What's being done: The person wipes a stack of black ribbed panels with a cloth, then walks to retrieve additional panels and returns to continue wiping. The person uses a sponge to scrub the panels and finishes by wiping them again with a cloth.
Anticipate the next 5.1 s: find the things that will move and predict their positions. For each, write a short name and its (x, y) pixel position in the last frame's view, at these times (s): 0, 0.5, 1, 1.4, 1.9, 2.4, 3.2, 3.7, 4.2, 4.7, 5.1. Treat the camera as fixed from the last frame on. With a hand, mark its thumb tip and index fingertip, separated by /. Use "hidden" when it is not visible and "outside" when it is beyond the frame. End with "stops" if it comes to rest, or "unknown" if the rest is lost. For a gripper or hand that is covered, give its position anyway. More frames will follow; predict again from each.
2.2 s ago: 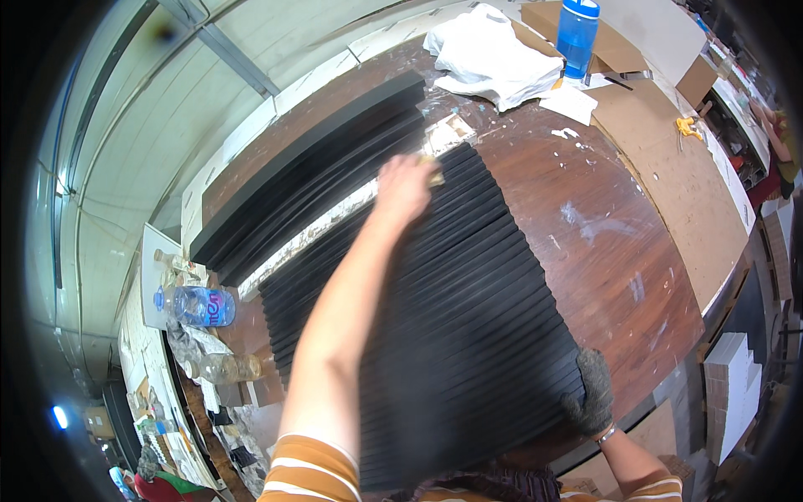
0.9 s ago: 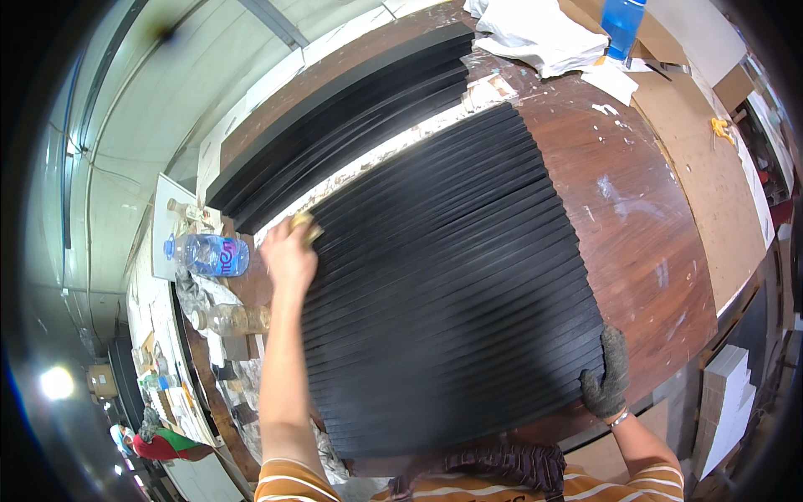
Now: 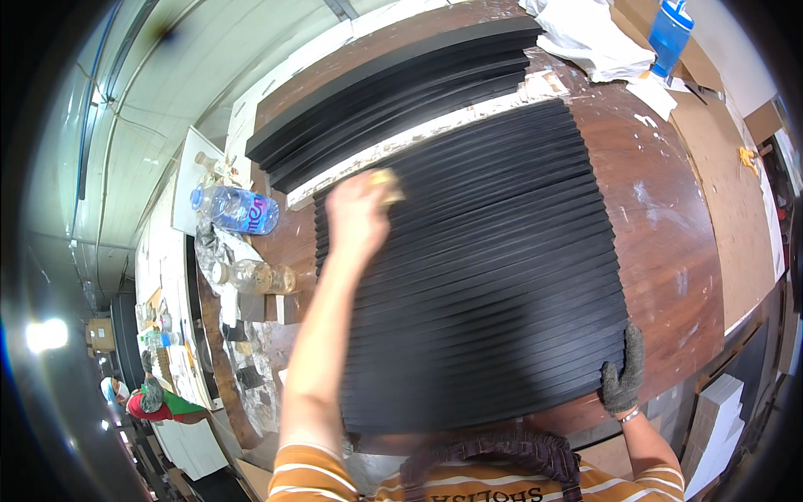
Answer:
yellow sponge: (386, 187) (301, 238) (520, 185) (317, 257) (557, 174) (477, 230) (540, 235) (328, 278) (335, 297) (390, 321) (406, 297)
left hand: (378, 198)/(386, 184) (299, 260)/(307, 233) (504, 202)/(523, 184) (312, 275)/(317, 253) (535, 187)/(546, 171) (451, 248)/(469, 227) (519, 246)/(536, 230) (322, 289)/(328, 269) (334, 298)/(337, 282) (372, 330)/(384, 320) (387, 311)/(399, 293)

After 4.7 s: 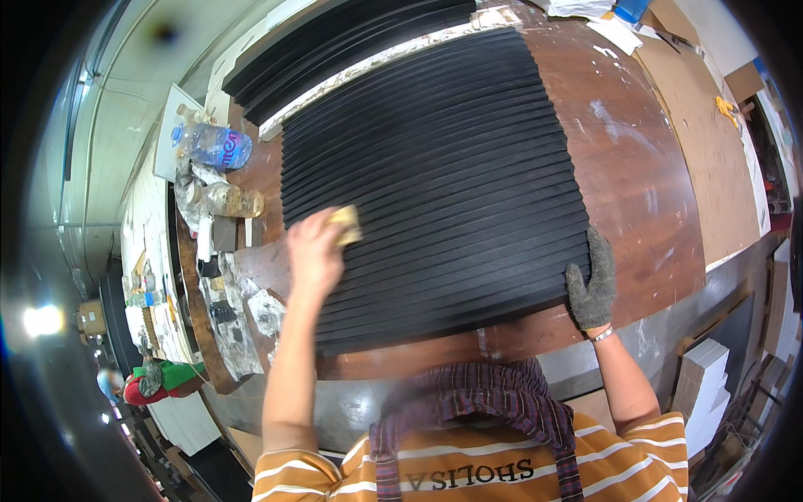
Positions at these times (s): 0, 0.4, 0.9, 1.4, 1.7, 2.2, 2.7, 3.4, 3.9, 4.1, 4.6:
yellow sponge: (345, 225) (359, 199) (337, 209) (240, 323) (240, 340) stops
stained white cloth: (267, 316) (267, 316) (267, 316) (267, 316) (282, 343) (295, 329) (585, 256) (334, 342) (277, 347) (390, 305) (478, 291)
left hand: (330, 241)/(341, 229) (346, 222)/(356, 201) (327, 227)/(339, 209) (245, 332)/(242, 317) (294, 340)/(275, 317) (289, 305)/(281, 281) (597, 264)/(601, 235) (340, 323)/(323, 304) (284, 334)/(274, 321) (386, 311)/(385, 292) (485, 293)/(492, 271)
right hand: (570, 269)/(590, 233) (569, 265)/(589, 230) (574, 259)/(593, 226) (596, 242)/(610, 215) (600, 242)/(613, 214) (585, 248)/(599, 218) (561, 262)/(572, 232) (561, 284)/(576, 229) (563, 278)/(575, 229) (565, 276)/(576, 229) (560, 281)/(574, 229)

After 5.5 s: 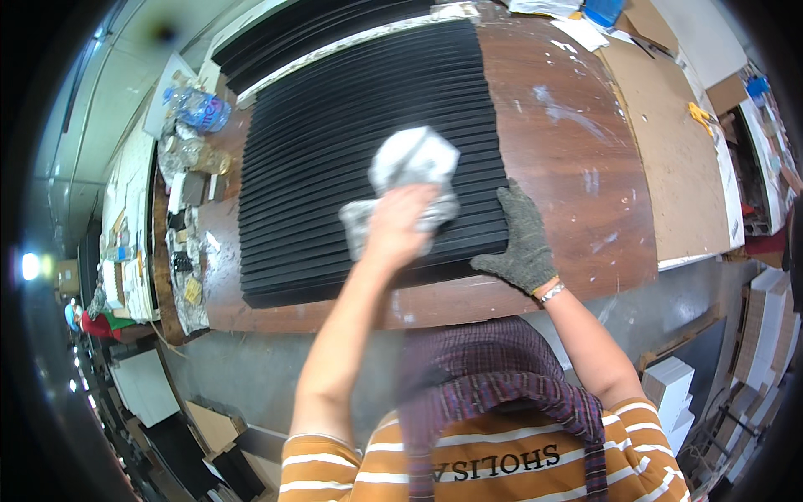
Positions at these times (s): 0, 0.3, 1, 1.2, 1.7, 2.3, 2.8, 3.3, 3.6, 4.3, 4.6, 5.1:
stained white cloth: (406, 188) (227, 266) (353, 245) (242, 278) (259, 286) (247, 226) (279, 201) (271, 199) (238, 197) (351, 84) (435, 113) (428, 99)
left hand: (420, 225)/(430, 198) (229, 254)/(228, 243) (339, 279)/(337, 260) (254, 299)/(238, 288) (273, 290)/(271, 283) (247, 230)/(239, 223) (289, 219)/(284, 193) (278, 219)/(271, 193) (245, 190)/(239, 185) (363, 49)/(365, 46) (447, 129)/(473, 114) (442, 130)/(463, 106)
right hand: (471, 259)/(499, 187) (480, 259)/(504, 192) (501, 252)/(518, 190) (504, 249)/(522, 187) (501, 251)/(518, 186) (445, 279)/(458, 208) (444, 281)/(460, 212) (450, 282)/(467, 214) (446, 282)/(466, 217) (473, 206)/(507, 157) (460, 145)/(496, 101) (471, 143)/(502, 108)

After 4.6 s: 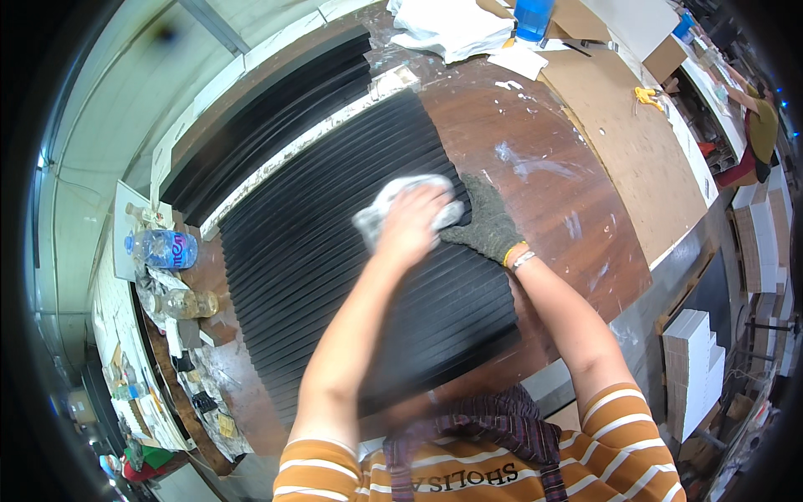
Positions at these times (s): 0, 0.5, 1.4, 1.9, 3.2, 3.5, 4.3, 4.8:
stained white cloth: (406, 207) (395, 194) (405, 141) (308, 156) (215, 228) (260, 210) (253, 235) (290, 216)
left hand: (423, 221)/(444, 197) (419, 223)/(433, 192) (430, 172)/(432, 143) (329, 144)/(314, 128) (229, 223)/(221, 215) (272, 227)/(264, 206) (258, 243)/(258, 228) (301, 238)/(302, 214)
right hand: (441, 234)/(461, 173) (450, 226)/(467, 176) (426, 199)/(450, 156) (427, 200)/(451, 156) (398, 126)/(406, 94) stops

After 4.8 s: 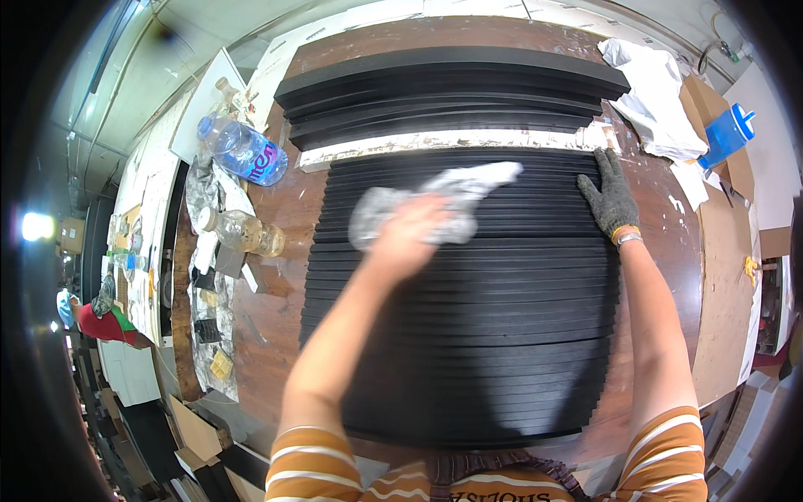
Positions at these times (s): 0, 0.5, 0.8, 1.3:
stained white cloth: (427, 206) (375, 229) (366, 219) (360, 314)
left hand: (426, 235)/(442, 212) (375, 247)/(382, 237) (373, 241)/(383, 226) (343, 357)/(327, 330)

